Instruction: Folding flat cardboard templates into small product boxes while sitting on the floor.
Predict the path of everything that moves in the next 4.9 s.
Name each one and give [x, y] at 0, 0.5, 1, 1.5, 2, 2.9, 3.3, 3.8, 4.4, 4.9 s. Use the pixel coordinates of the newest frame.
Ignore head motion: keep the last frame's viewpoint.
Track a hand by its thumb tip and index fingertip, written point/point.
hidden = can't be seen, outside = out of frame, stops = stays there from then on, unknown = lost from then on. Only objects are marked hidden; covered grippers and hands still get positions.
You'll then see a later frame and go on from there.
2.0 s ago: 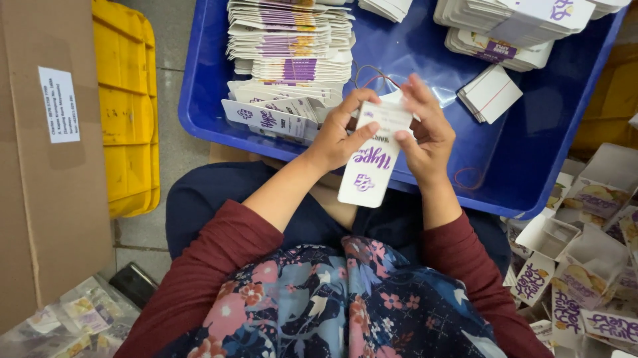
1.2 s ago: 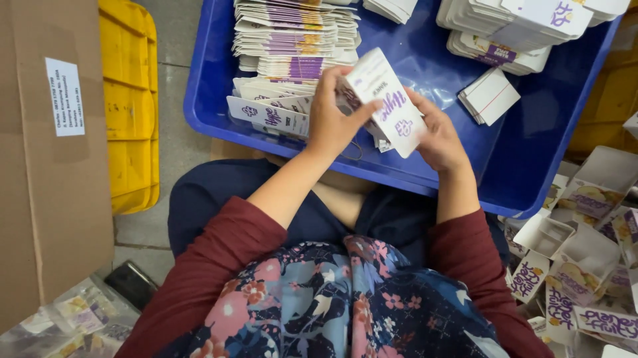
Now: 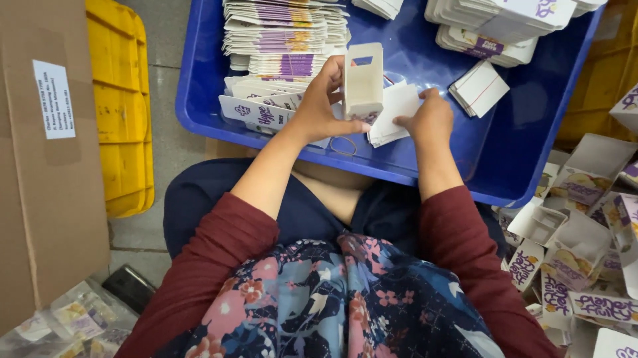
white and purple fruit-print carton: [364, 85] [352, 87] [361, 97] [361, 94] [367, 99] [370, 78] [368, 96] [369, 92] [362, 95] [355, 95]
white cardboard insert: [402, 105] [416, 69] [395, 86] [400, 85] [422, 84] [475, 81] [436, 101] [412, 111] [393, 124] hidden
left hand: [362, 131]/[356, 72] [344, 127]/[365, 74] [356, 140]/[366, 104] [354, 133]/[366, 100] [348, 141]/[370, 100] [348, 100]/[357, 71] [331, 73]/[352, 91] [350, 83]/[343, 63] [349, 81]/[347, 67] [342, 75]/[345, 80]
right hand: [398, 125]/[423, 100] [433, 76]/[449, 50] [385, 98]/[393, 78] [388, 91]/[403, 62] [374, 109]/[392, 66] [470, 94]/[480, 64] [426, 122]/[438, 95] [411, 132]/[404, 104] [399, 139]/[389, 114] [375, 138]/[377, 117]

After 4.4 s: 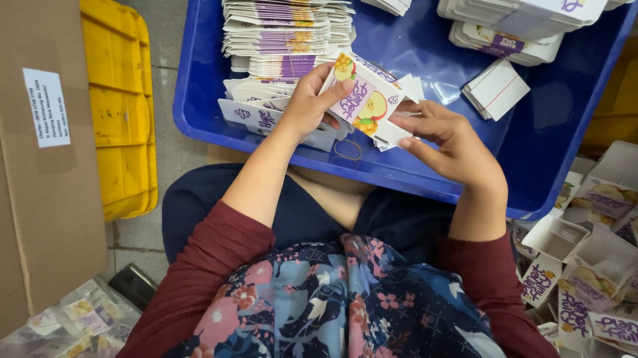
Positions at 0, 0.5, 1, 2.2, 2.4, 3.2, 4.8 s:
white and purple fruit-print carton: [365, 97] [356, 98] [351, 91] [360, 103] [358, 101] [361, 98] hidden
left hand: [351, 84]/[350, 68] [343, 78]/[347, 82] [334, 73]/[343, 70] [346, 82]/[355, 83] [342, 80]/[353, 80] [341, 77]/[350, 79] [312, 103]/[319, 100]
right hand: [402, 145]/[391, 119] [377, 143]/[379, 121] [368, 133]/[370, 118] [389, 135]/[381, 125] stops

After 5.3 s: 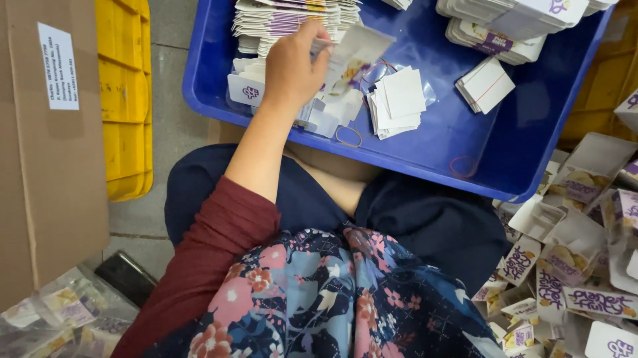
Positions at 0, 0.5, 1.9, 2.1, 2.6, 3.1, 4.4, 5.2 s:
white and purple fruit-print carton: hidden [562, 197] [602, 243] stops
white and purple fruit-print carton: [344, 62] [311, 57] [354, 72] [351, 73] [378, 71] [372, 70] [367, 117] [363, 118]
left hand: [325, 50]/[324, 42] [290, 30]/[286, 26] [326, 43]/[340, 39] [326, 41]/[319, 18] [373, 84]/[340, 9] [377, 87]/[350, 10] [381, 110]/[384, 82] [375, 105]/[390, 75]

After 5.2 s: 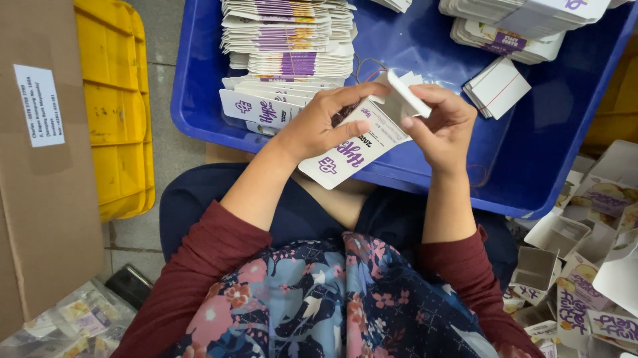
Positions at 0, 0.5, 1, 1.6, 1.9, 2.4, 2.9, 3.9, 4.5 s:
white and purple fruit-print carton: [359, 137] [358, 133] [357, 132] [355, 135] [352, 135] [354, 139] [355, 137] [366, 130] [387, 129]
left hand: [369, 126]/[384, 95] [368, 131]/[372, 78] [366, 133]/[375, 73] [362, 118]/[379, 77] [360, 121]/[374, 76] [370, 121]/[380, 69] [369, 119]/[377, 75] [367, 103]/[361, 72] [358, 142]/[385, 85]
right hand: [401, 116]/[411, 91] [401, 119]/[402, 102] [395, 115]/[399, 101] [391, 125]/[389, 97] [379, 136]/[384, 94] [383, 128]/[382, 94] [383, 122]/[378, 96] [384, 137]/[428, 66] [436, 103]/[401, 106]

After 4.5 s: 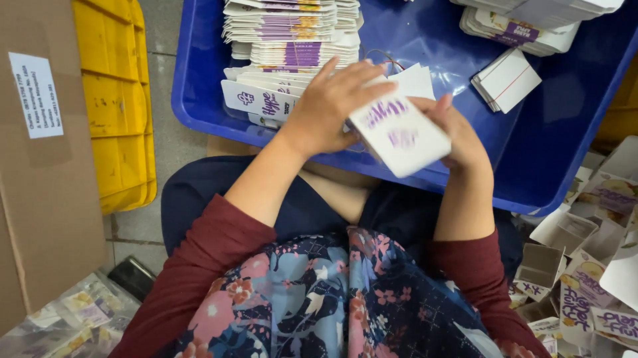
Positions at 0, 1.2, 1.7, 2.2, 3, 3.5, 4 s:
white and purple fruit-print carton: [394, 124] [353, 57] [359, 65] [361, 94] [365, 93] [371, 90] [362, 72]
white cardboard insert: [414, 85] [415, 101] [415, 105] [424, 92] [413, 103] [428, 75] [461, 66]
left hand: [364, 136]/[393, 79] [372, 100]/[351, 62] [370, 101]/[360, 75] [344, 123]/[372, 84] [348, 120]/[369, 89] [359, 114]/[346, 60] [363, 104]/[347, 57]
right hand: [446, 97]/[409, 101] [400, 127]/[427, 96] [418, 117]/[443, 82] [433, 89]/[460, 49] [384, 121]/[403, 76] [416, 94]/[422, 61] [438, 86]/[457, 45]

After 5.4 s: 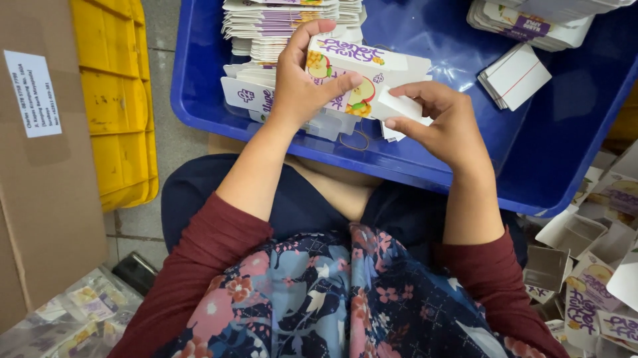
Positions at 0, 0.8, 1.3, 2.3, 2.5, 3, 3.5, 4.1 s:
white and purple fruit-print carton: [354, 78] [349, 83] [349, 85] [359, 92] [359, 90] [360, 97] [361, 101] [357, 102]
left hand: [359, 83]/[334, 29] [356, 87]/[338, 36] [355, 88]/[340, 37] [364, 94]/[354, 50] [364, 94]/[354, 51] [358, 84]/[356, 67] stops
right hand: [389, 126]/[395, 97] [371, 122]/[377, 104] [374, 120]/[377, 98] [399, 102]/[394, 95] [398, 103]/[392, 95] [399, 102]/[392, 92] [384, 115]/[383, 113] [376, 123]/[368, 107]

